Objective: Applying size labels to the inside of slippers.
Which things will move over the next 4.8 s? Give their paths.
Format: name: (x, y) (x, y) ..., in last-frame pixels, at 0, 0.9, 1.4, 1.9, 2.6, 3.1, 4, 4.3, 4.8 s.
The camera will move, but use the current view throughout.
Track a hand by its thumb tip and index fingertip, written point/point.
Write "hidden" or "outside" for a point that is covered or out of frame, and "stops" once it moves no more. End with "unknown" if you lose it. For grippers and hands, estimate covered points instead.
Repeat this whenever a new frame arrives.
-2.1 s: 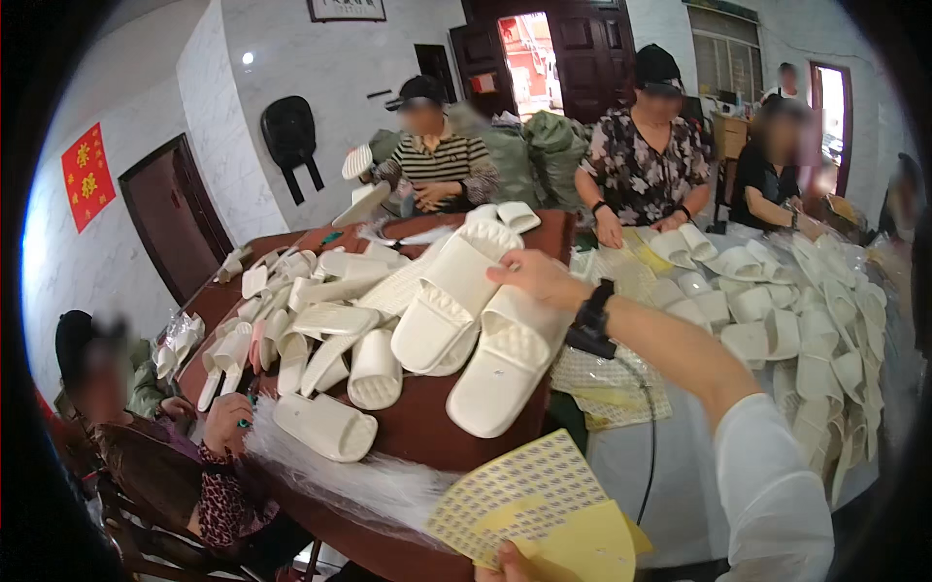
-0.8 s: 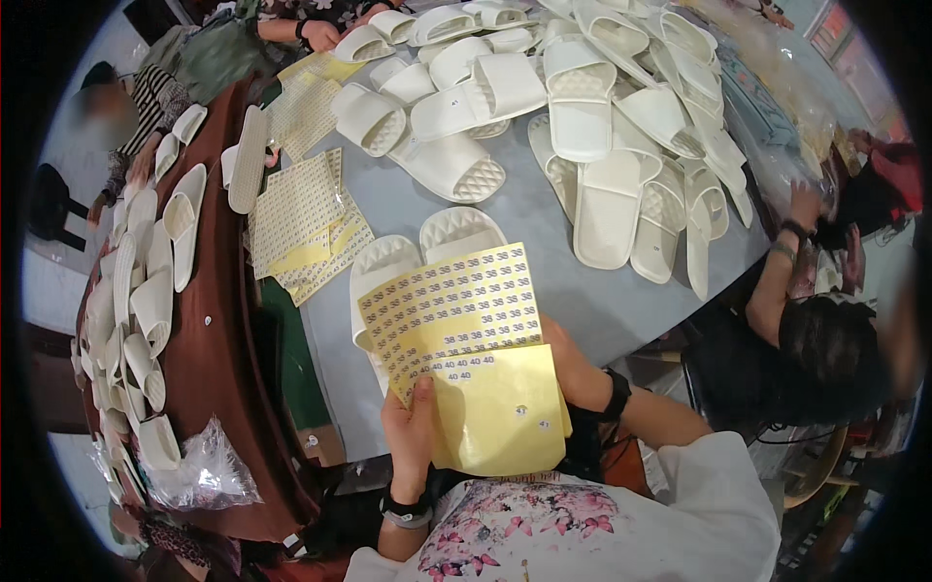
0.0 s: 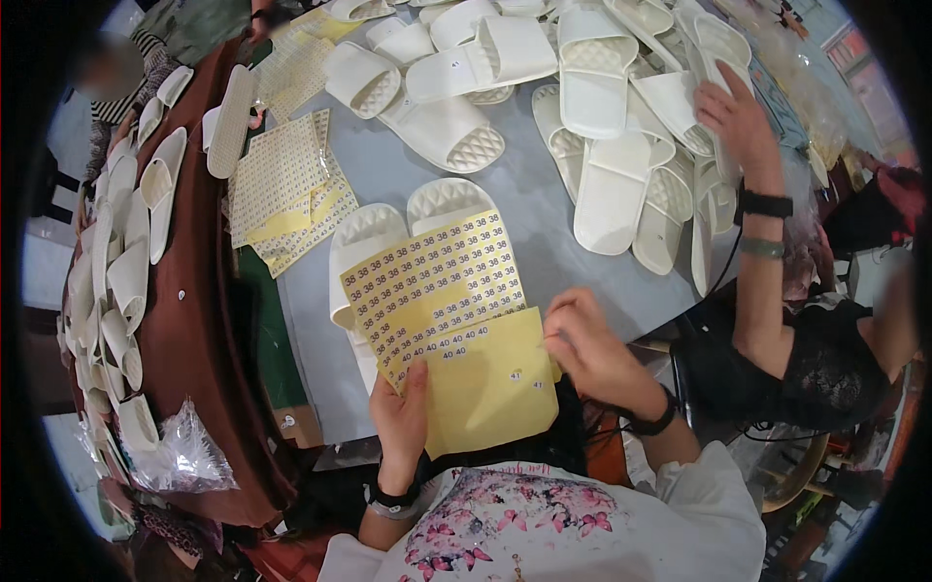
yellow size 38 and 40 sticker sheets: (456, 335) (410, 344) (415, 332) (418, 391) (421, 403) (352, 344) (350, 288) (345, 281) (301, 289)
yellow size 43 sticker sheet: hidden (518, 409) (534, 373) (484, 347) (429, 332) (536, 316) (395, 371) (388, 365) (363, 356)
left hand: (416, 365)/(413, 352) (367, 381)/(363, 359) (361, 379)/(364, 359) (365, 373)/(376, 351) (332, 383)/(324, 355) (299, 372)/(300, 352) (350, 386)/(347, 360) (340, 375)/(344, 354) (318, 381)/(317, 358)
right hand: (546, 339)/(554, 329) (493, 361)/(474, 351) (505, 337)/(504, 335) (483, 345)/(482, 317) (468, 329)/(461, 318) (610, 254)/(597, 242) (436, 319)/(433, 287) (457, 303)/(450, 275) (443, 313)/(440, 304)

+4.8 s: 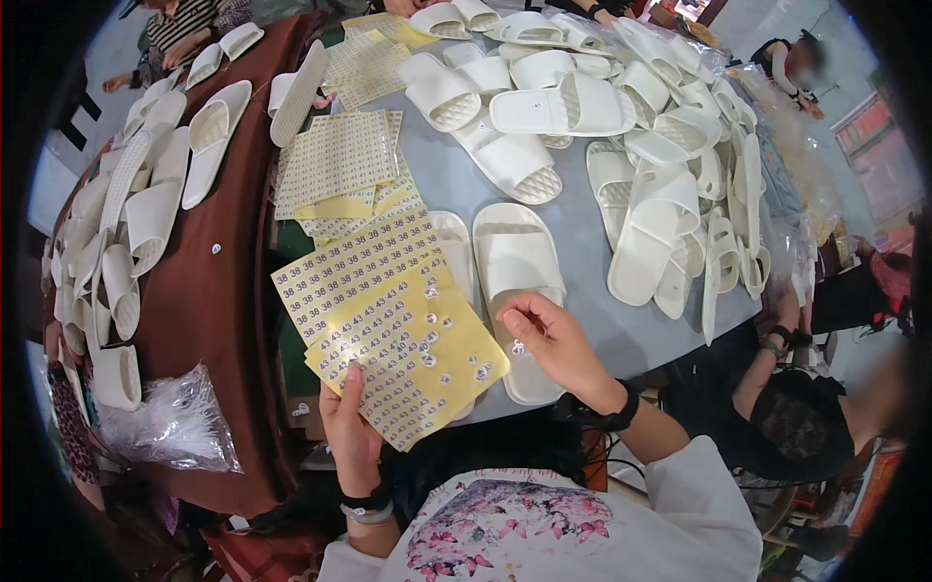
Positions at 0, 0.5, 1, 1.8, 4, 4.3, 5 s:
yellow size 38 and 40 sticker sheets: (357, 274) (393, 271) (370, 263) (422, 284) (454, 326) stops
yellow size 43 sticker sheet: (408, 352) (429, 347) (417, 348) (450, 369) (469, 406) stops
left hand: (356, 370)/(357, 347) (387, 366)/(397, 345) (391, 371)/(394, 352) (406, 378)/(411, 364) (428, 404)/(433, 392) (429, 404)/(433, 392) unknown
right hand: (506, 319)/(499, 312) (432, 360)/(440, 349) (498, 326)/(500, 325) (505, 313)/(502, 306) (511, 343)/(509, 338) stops

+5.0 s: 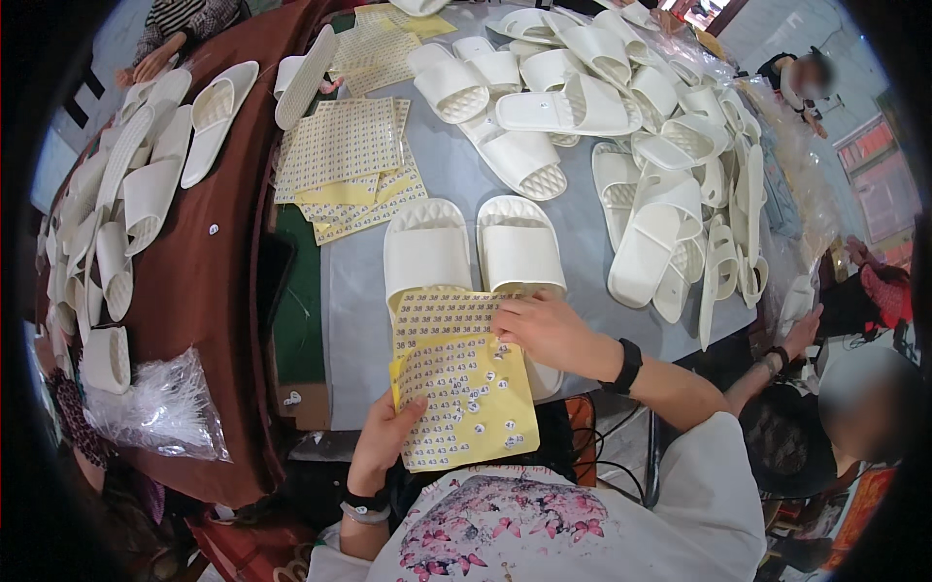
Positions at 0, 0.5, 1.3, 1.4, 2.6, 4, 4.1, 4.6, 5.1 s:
yellow size 38 and 40 sticker sheets: (448, 319) (449, 318) (450, 317) (451, 316) (369, 292) (343, 303) (340, 303) (334, 294) (346, 300)
yellow size 43 sticker sheet: (463, 402) (464, 402) (465, 401) (466, 401) (405, 384) (393, 391) (391, 390) (386, 384) (387, 399)
right hand: (503, 339)/(504, 332) (508, 338)/(506, 331) (520, 334)/(515, 328) (525, 334)/(520, 328) (539, 348)/(541, 336) (455, 373)/(435, 366) (458, 373)/(437, 366) (437, 390)/(418, 387) (433, 402)/(411, 394)

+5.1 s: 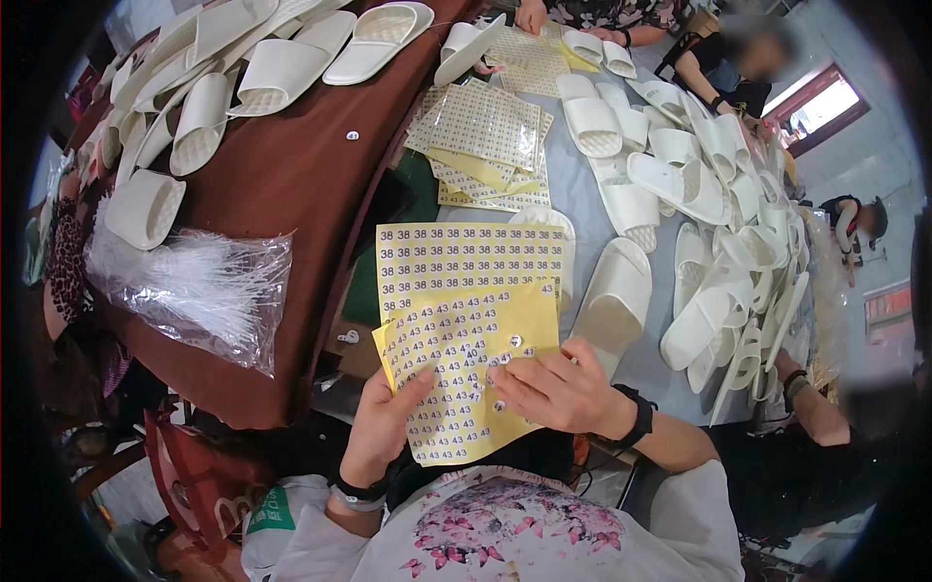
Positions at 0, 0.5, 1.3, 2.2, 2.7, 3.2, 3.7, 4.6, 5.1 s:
yellow size 38 and 40 sticker sheets: (466, 263) (469, 263) (479, 263) (464, 255) (444, 246) (458, 263) (458, 262) (141, 343) (182, 294)
yellow size 43 sticker sheet: (466, 370) (475, 373) (475, 369) (472, 361) (463, 353) (474, 353) (472, 353) (230, 372) (278, 371)
left hand: (428, 376)/(434, 355) (432, 378)/(439, 356) (443, 375)/(447, 356) (434, 367)/(440, 350) (425, 364)/(432, 345) (436, 366)/(436, 349) (439, 367)/(439, 348) (217, 434)/(206, 416) (243, 422)/(230, 397)
right hand: (512, 386)/(502, 371) (524, 377)/(519, 363) (518, 393)/(508, 377) (537, 399)/(527, 384) (535, 379)/(535, 371) (549, 386)/(549, 376) (536, 393)/(541, 392) (370, 373)/(374, 352) (452, 353)/(450, 349)

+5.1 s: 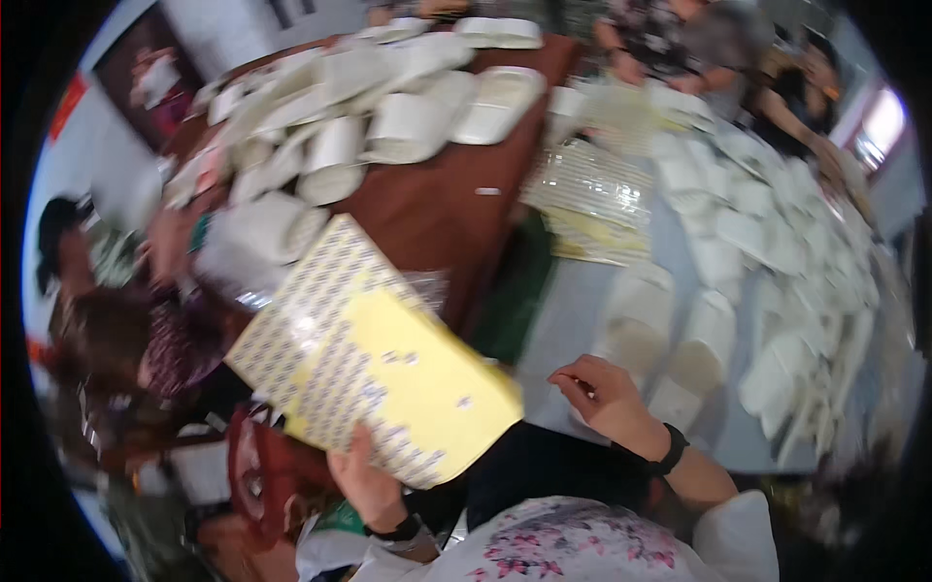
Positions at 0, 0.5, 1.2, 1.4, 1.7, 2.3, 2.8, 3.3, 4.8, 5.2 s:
white slipper: (635, 332) (635, 332) (748, 372) (843, 296) hidden hidden hidden hidden hidden hidden
white slipper: (695, 361) (687, 363) (778, 368) (865, 328) hidden hidden hidden hidden hidden hidden
yellow size 38 and 40 sticker sheets: (313, 313) (574, 252) (568, 286) (571, 284) (569, 271) (323, 315) (326, 313) (327, 312) (283, 412) (319, 333)
yellow size 43 sticker sheet: (400, 390) (597, 328) (578, 341) (583, 344) (597, 363) (414, 379) (398, 354) (403, 358) (339, 413) (384, 356)
white slipper: hidden hidden hidden hidden hidden (323, 59) (311, 84) (313, 45) (197, 166) (177, 189)
left hand: (359, 430)/(347, 408) (559, 338)/(561, 320) (561, 362)/(563, 343) (559, 358)/(559, 341) (562, 379)/(562, 357) (376, 423)/(364, 399) (378, 407)/(367, 396) (376, 411)/(364, 394) (335, 417)/(322, 406) (371, 414)/(348, 410)
right hand: (559, 385)/(557, 383) (642, 392)/(647, 364) (736, 411)/(752, 393) (834, 341)/(849, 332) (836, 244)/(838, 236) (802, 92)/(802, 64) (317, 82)/(360, 39) (339, 40)/outside (187, 124)/(213, 129) (265, 102)/(258, 94)

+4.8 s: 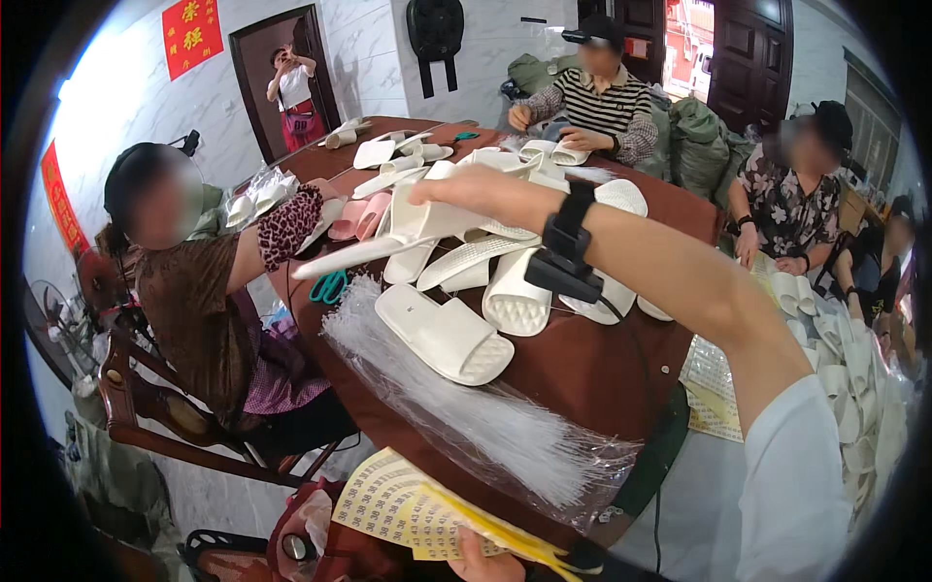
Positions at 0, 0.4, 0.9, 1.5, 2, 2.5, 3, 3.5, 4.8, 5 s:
yellow size 38 and 40 sticker sheets: (408, 509) (462, 443) (481, 442) (462, 434) (448, 432) (424, 413) (428, 434) (720, 479) (694, 530) (707, 497)
yellow size 43 sticker sheet: (473, 527) (527, 483) (550, 478) (529, 477) (524, 468) (497, 460) (522, 482) (728, 505) (691, 556) (720, 524)
white slipper: (400, 233) (361, 241) (361, 241) (361, 241) (361, 241) (361, 241) (361, 241) hidden hidden hidden
white slipper: hidden (504, 171) (525, 140) (378, 198) (378, 198) (378, 198) (378, 198) hidden hidden hidden
white slipper: (473, 259) (473, 259) (473, 259) (473, 259) (483, 227) (634, 240) (651, 90) (870, 418) (775, 516) (806, 501)
white slipper: (518, 291) (518, 291) (518, 291) (518, 291) (518, 291) (655, 359) (540, 228) (814, 456) (764, 494) (764, 494)
left hand: (471, 531)/(453, 515) (499, 532)/(472, 521) (498, 532)/(475, 522) (499, 521)/(470, 508) (494, 515)/(457, 505) (470, 500)/(435, 485) (487, 521)/(468, 500) (726, 483)/(742, 479) (688, 544)/(700, 547) (704, 534)/(708, 518)
right hand: (414, 184)/(427, 200) (462, 186)/(455, 174) (477, 165)/(478, 155) (471, 204)/(449, 184) (517, 219)/(505, 210) (667, 236)/(659, 210) (684, 141)/(681, 130) (860, 441)/(863, 418) (789, 517)/(790, 504) (814, 530)/(818, 518)

